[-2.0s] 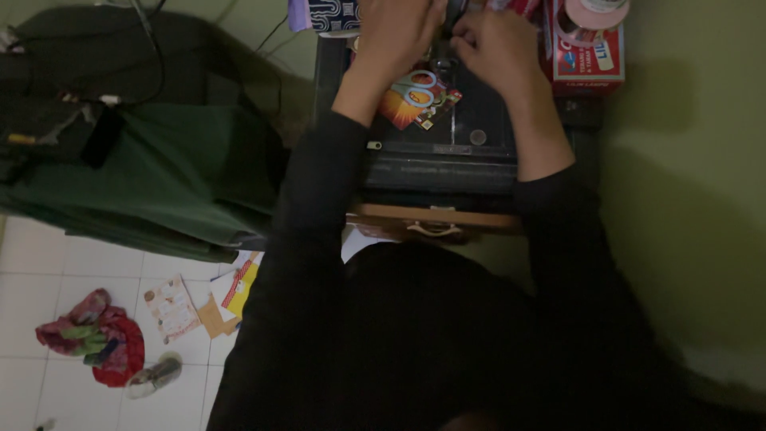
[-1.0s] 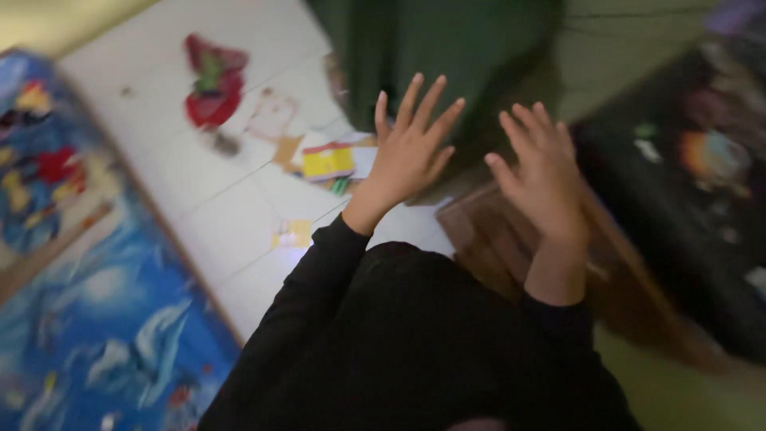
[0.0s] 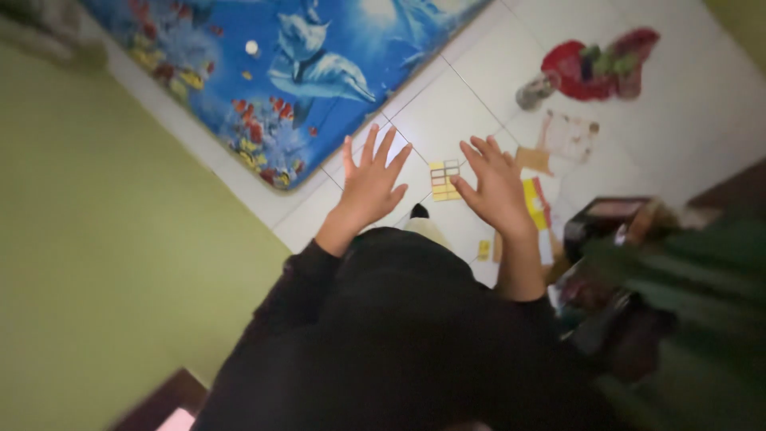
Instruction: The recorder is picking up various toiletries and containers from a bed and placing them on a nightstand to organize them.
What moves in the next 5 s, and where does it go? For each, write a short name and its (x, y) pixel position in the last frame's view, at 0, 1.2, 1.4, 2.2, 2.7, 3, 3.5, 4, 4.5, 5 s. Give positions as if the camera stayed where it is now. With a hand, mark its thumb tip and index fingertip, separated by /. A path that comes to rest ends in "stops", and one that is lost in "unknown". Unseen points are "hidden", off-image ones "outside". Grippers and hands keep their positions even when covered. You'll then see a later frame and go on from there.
small jar with white lid: (251, 48) (251, 48) (251, 48) (251, 48) (258, 62) (277, 62) outside outside (481, 28) (590, 303)
left hand: (405, 187)/(410, 145) (238, 48)/(208, 6) (233, 35)/outside (256, 64)/(237, 49) (261, 79)/(243, 69) (262, 73)/(246, 61) outside outside (427, 63)/(463, 15) (523, 281)/(593, 287)
right hand: (454, 179)/(465, 144) (272, 34)/(262, 6) (270, 18)/outside (268, 30)/(258, 24) (267, 68)/(255, 69) (280, 66)/(276, 57) outside outside (462, 49)/(485, 27) (562, 295)/(599, 303)

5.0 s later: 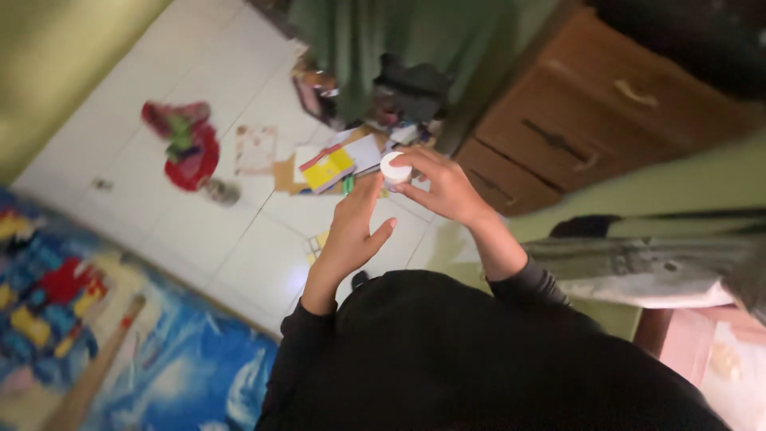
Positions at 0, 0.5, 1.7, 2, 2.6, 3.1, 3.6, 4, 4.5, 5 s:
small jar with white lid: (396, 170) (482, 91) outside outside outside outside outside outside hidden hidden
left hand: (394, 222)/(383, 173) (448, 143)/(458, 101) (761, 43)/outside (748, 47)/outside (747, 50)/outside (742, 46)/outside (737, 48)/outside (699, 19)/outside (399, 102)/(368, 20) (197, 301)/(89, 301)
right hand: (397, 189)/(394, 162) (467, 123)/(480, 96) outside outside outside outside outside (763, 3)/outside (435, 38)/outside (109, 244)/(49, 241)

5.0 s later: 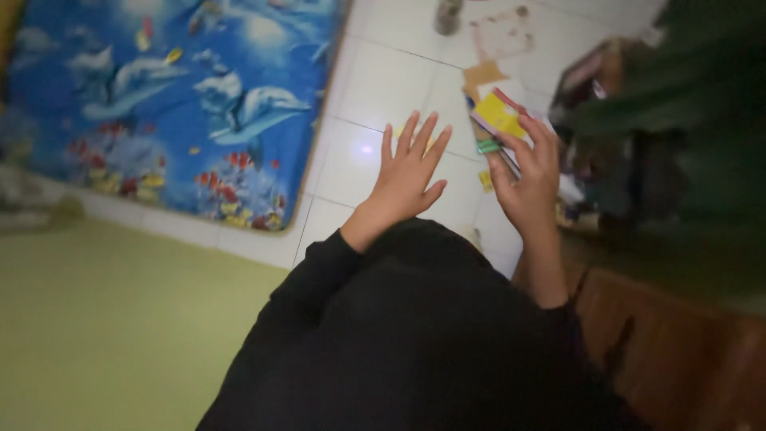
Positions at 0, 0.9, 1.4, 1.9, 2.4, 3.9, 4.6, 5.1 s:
left hand: (443, 185)/(448, 128) (260, 137)/(205, 92) (138, 42)/outside outside outside outside outside outside
right hand: (495, 162)/(502, 135) (275, 91)/(259, 65) outside outside outside outside outside outside

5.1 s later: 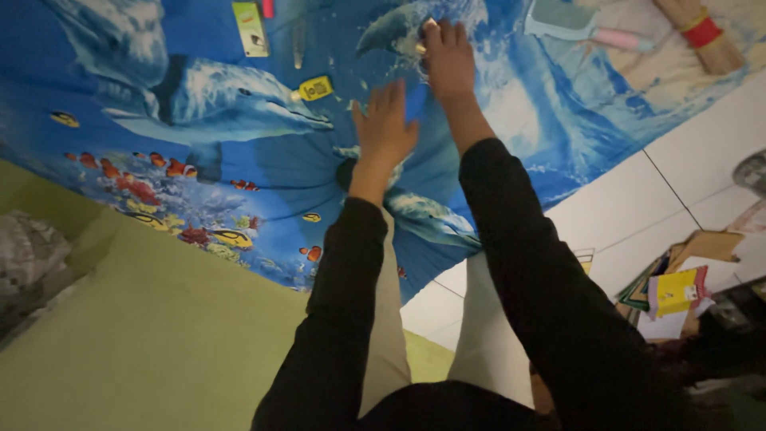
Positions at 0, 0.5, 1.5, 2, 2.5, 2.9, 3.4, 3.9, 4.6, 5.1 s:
gold square perfume bottle: (427, 30) (445, 81) (365, 89) (344, 123) outside hidden outside (410, 192) (381, 140) (442, 207)
metallic pink lipstick tube: hidden hidden (367, 110) (347, 142) outside hidden hidden hidden hidden hidden
brown lip tint with copper cap: hidden hidden (401, 86) (395, 105) (427, 216) outside (505, 240) (505, 240) (430, 145) outside
clear glass perfume bottle: (411, 57) (411, 57) (412, 53) (415, 81) (538, 377) hidden outside (539, 195) (452, 113) (506, 184)
left hand: (413, 122)/(399, 80) (428, 119)/(400, 78) (398, 106)/(373, 76) (389, 138)/(361, 98) outside/(322, 373) unknown
right hand: (432, 48)/(432, 24) (425, 92)/(449, 56) (412, 71)/(404, 42) (420, 75)/(413, 65) outside/(602, 286) unknown

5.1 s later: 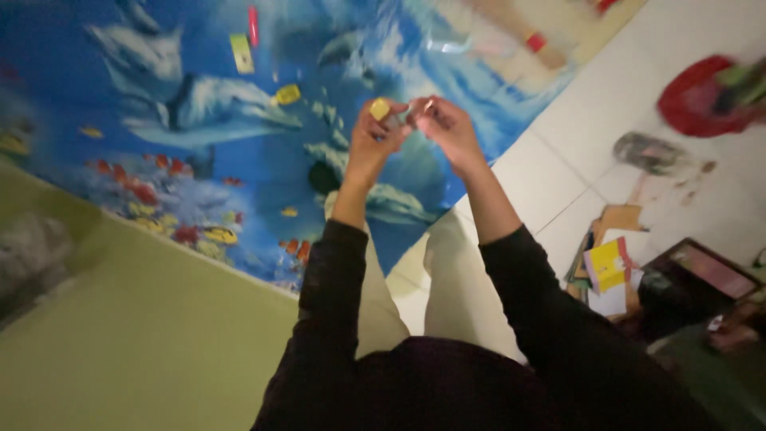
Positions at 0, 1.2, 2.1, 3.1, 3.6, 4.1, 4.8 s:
gold square perfume bottle: (381, 111) outside outside outside outside outside outside
brown lip tint with copper cap: (432, 111) hidden hidden outside outside outside hidden
clear glass perfume bottle: (418, 111) outside outside outside outside outside outside
left hand: (408, 132)/(395, 109) outside outside outside outside outside outside
right hand: (420, 119)/(415, 107) outside outside outside outside outside outside

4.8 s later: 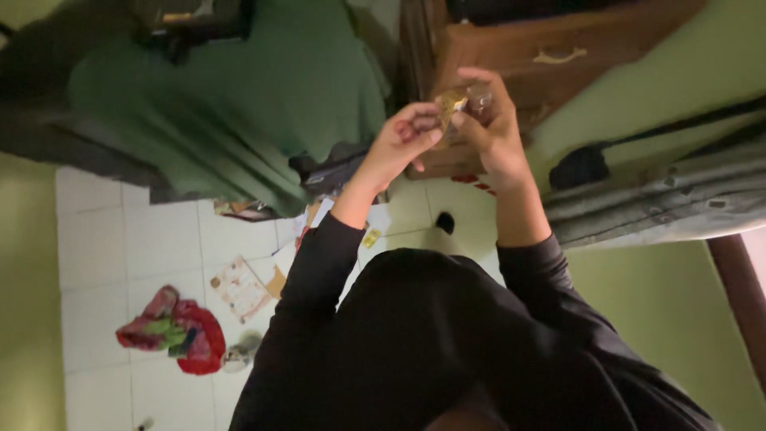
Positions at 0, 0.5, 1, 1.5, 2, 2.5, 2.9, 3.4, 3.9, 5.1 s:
gold square perfume bottle: (451, 108) outside outside outside outside outside outside outside outside outside
metallic pink lipstick tube: (407, 131) (488, 10) outside outside outside outside outside outside outside outside
clear glass perfume bottle: (478, 99) outside outside outside outside outside hidden hidden hidden hidden
left hand: (436, 133)/(439, 110) (519, 12)/outside outside outside outside outside outside outside outside outside
right hand: (452, 115)/(463, 71) outside outside outside outside outside outside outside outside outside

